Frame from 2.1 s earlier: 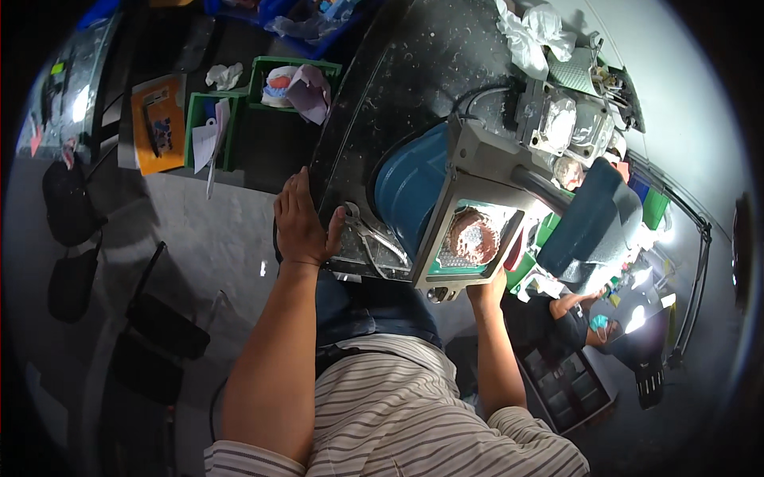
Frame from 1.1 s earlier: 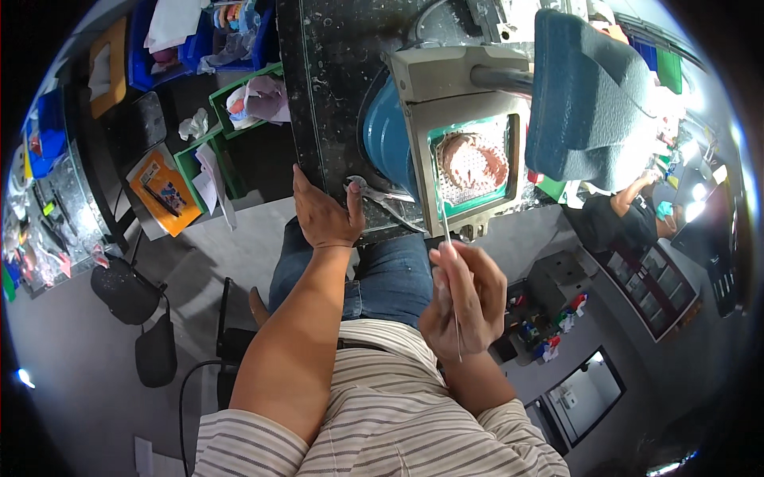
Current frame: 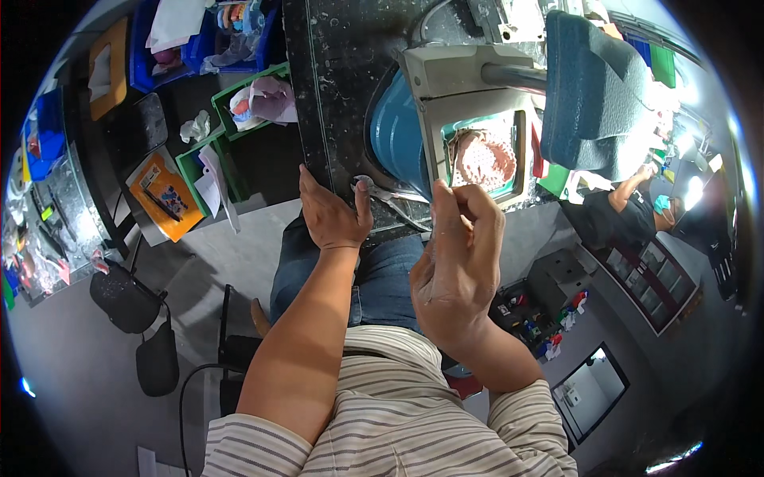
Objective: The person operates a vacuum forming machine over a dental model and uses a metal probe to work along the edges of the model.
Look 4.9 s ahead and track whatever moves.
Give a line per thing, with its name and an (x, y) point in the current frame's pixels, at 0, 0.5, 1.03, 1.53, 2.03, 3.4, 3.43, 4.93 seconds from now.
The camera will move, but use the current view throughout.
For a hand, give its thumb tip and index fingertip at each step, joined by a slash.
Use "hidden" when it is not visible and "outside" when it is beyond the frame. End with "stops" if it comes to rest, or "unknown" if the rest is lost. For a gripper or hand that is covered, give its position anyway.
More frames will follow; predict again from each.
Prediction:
metal dental probe: (450, 185) (448, 176) (504, 273) (510, 223) (507, 227) (528, 243) (537, 241) (551, 222)
left hand: (366, 182)/(300, 168) (365, 181)/(299, 167) (358, 182)/(294, 167) (350, 178)/(279, 159) (343, 174)/(281, 156) (346, 178)/(287, 165) stops
right hand: (442, 233)/(448, 185) (439, 214)/(435, 178) (486, 280)/(502, 262) (499, 225)/(518, 218) (499, 223)/(515, 219) (510, 234)/(522, 224) (520, 229)/(531, 220) (546, 220)/(554, 214)

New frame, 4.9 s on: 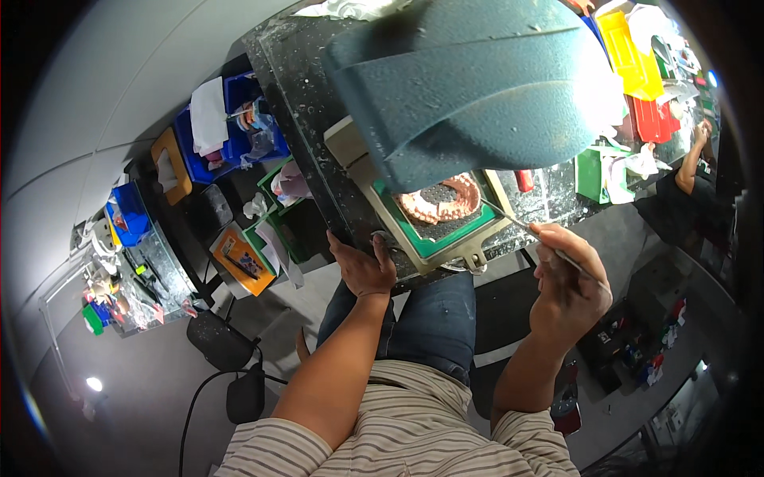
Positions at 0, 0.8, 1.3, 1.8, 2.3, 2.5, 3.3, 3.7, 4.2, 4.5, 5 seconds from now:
metal dental probe: (543, 241) (469, 246) (427, 215) (538, 179) (523, 171) (559, 258) (424, 190) (415, 203) (412, 219) (417, 241) (457, 272)
left hand: (378, 237)/(326, 234) (391, 241)/(337, 239) (395, 242)/(342, 239) (395, 243)/(342, 239) (393, 242)/(338, 237) (393, 243)/(340, 240) (402, 239)/(347, 234) stops
right hand: (539, 240)/(543, 230) (480, 264)/(477, 266) (451, 256)/(427, 239) (564, 193)/(577, 179) (556, 178)/(565, 162) (550, 234)/(556, 219) (420, 192)/(417, 184) (417, 204)/(408, 192) (419, 223)/(402, 215) (430, 258)/(408, 236) (464, 297)/(450, 280)

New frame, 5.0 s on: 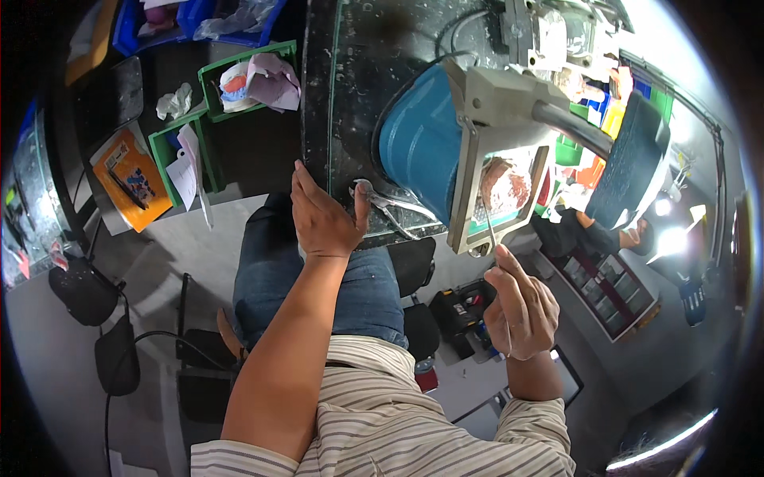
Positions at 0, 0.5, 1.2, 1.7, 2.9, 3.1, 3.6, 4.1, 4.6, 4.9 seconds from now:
metal dental probe: (498, 260) (509, 258) (527, 241) (539, 206) (538, 207) (540, 192) (542, 195) (558, 221) (559, 279) (549, 278)
left hand: (362, 187)/(297, 163) (347, 182)/(283, 161) (337, 180)/(271, 153) (308, 183)/(254, 158) (332, 180)/(272, 155) (331, 183)/(266, 157) (332, 182)/(272, 161) (336, 182)/(275, 162) (340, 185)/(281, 164) (349, 186)/(285, 165)
right hand: (493, 282)/(499, 267) (504, 269)/(513, 265) (520, 246)/(530, 240) (530, 202)/(549, 198) (529, 221)/(544, 217) (534, 192)/(545, 188) (538, 195)/(548, 203) (552, 209)/(559, 206) (554, 274)/(560, 265) (551, 282)/(563, 274)

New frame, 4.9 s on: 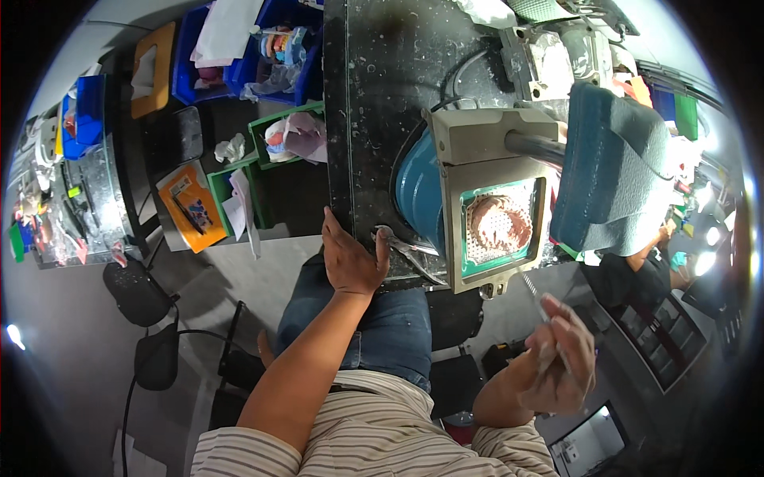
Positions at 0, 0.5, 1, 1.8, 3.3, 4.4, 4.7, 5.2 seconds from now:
metal dental probe: (544, 316) (558, 226) (560, 223) (546, 215) (525, 294) (522, 300) (503, 244) (469, 183)
blue vacuum forming machine: (501, 191) (501, 191) (501, 191) (501, 191) (501, 191) (501, 191) (501, 191) (506, 176)
left hand: (381, 232)/(323, 210) (386, 235)/(328, 212) (386, 235)/(328, 214) (381, 234)/(324, 212) (373, 224)/(314, 201) (411, 206)/(386, 162) (411, 216)/(385, 187) (416, 216)/(398, 200)
right hand: (546, 321)/(560, 313) (577, 246)/(570, 264) (579, 240)/(573, 244) (588, 250)/(585, 254) (533, 287)/(528, 280) (512, 289)/(510, 289) (490, 244)/(491, 241) (448, 201)/(459, 160)

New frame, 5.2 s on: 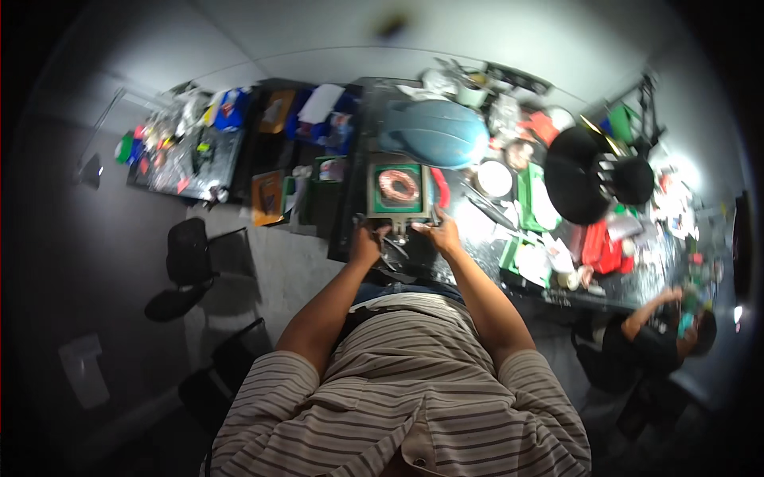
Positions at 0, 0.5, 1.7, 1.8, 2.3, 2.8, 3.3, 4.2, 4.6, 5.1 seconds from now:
metal dental probe: (434, 217) hidden (451, 220) (450, 223) (443, 239) stops
blue vacuum forming machine: (409, 167) (430, 166) (427, 120) stops
left hand: (393, 228)/(386, 217) (412, 220)/(410, 207) (392, 167)/(386, 156) (393, 167)/(387, 157) (368, 181)/(352, 167) (383, 195)/(361, 177) (383, 203)/(358, 181) stops
right hand: (419, 227)/(437, 210) (442, 215)/(446, 206) (448, 226)/(444, 227) (448, 227)/(445, 228) (508, 182)/(516, 181) (544, 117)/(548, 124) (546, 118)/(555, 125) (557, 119)/(565, 130) stops

